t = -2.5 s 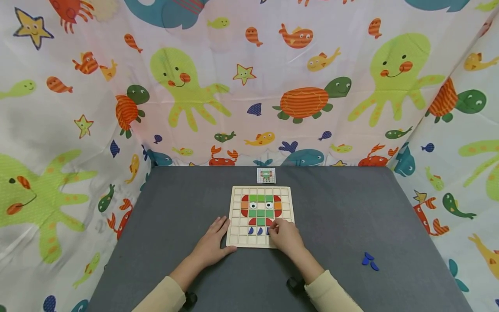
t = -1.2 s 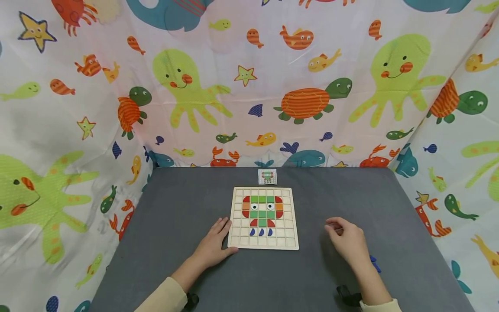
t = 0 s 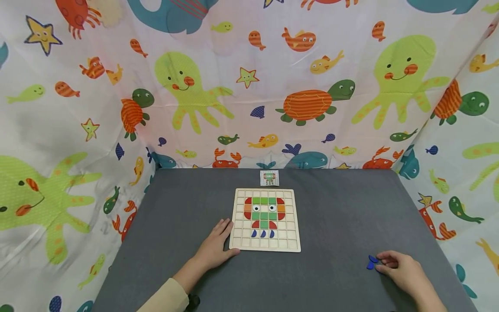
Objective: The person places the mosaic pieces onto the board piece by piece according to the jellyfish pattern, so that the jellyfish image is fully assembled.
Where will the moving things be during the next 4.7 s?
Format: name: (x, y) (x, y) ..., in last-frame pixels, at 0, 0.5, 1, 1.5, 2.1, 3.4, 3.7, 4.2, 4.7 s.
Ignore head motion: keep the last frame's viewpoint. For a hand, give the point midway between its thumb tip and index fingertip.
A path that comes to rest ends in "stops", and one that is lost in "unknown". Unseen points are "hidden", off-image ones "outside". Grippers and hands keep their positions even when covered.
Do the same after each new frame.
blue half-circle mosaic piece: (380, 263) (381, 265) (383, 263) (385, 259) (357, 240) (296, 224) (286, 224) (272, 229) (260, 237)
right hand: (374, 259) (378, 266) (381, 263) (384, 256) (354, 237) (297, 222) (287, 223) (273, 227) (260, 236)

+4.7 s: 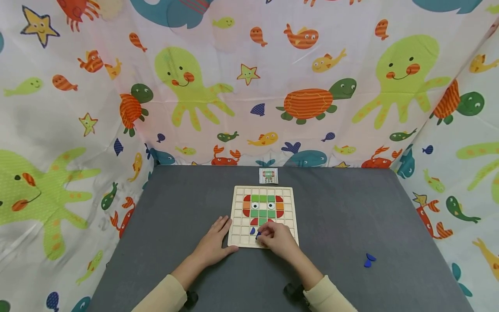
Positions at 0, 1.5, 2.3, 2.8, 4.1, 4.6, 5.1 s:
right hand: (259, 234) (257, 234) (309, 227) (341, 237) (367, 255) (369, 254) (368, 247)

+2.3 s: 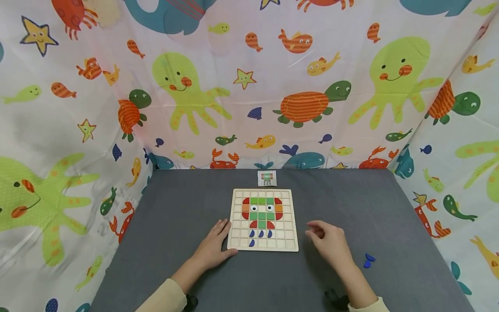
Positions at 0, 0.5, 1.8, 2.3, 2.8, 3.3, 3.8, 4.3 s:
blue half-circle mosaic piece: (370, 257) hidden (369, 256) (369, 254) (368, 250) (353, 236) (328, 228) (309, 226)
right hand: (308, 228) (339, 237) (366, 255) (368, 254) (367, 247) (350, 229) (329, 223) (311, 222)

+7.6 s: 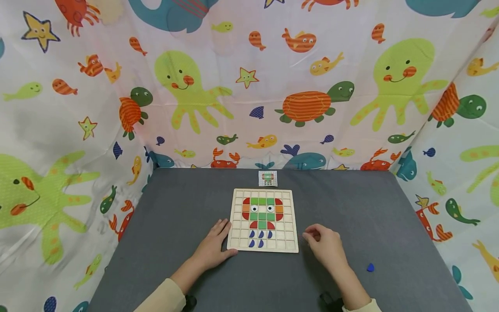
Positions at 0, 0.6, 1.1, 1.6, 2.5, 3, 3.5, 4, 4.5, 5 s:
blue half-circle mosaic piece: (370, 268) (370, 268) (370, 267) (363, 264) (349, 251) (326, 242) (305, 242) (281, 243) (270, 246) (269, 245)
right hand: (306, 232) (349, 249) (362, 266) (362, 263) (347, 248) (326, 236) (307, 238) (284, 237) (273, 240) (272, 243)

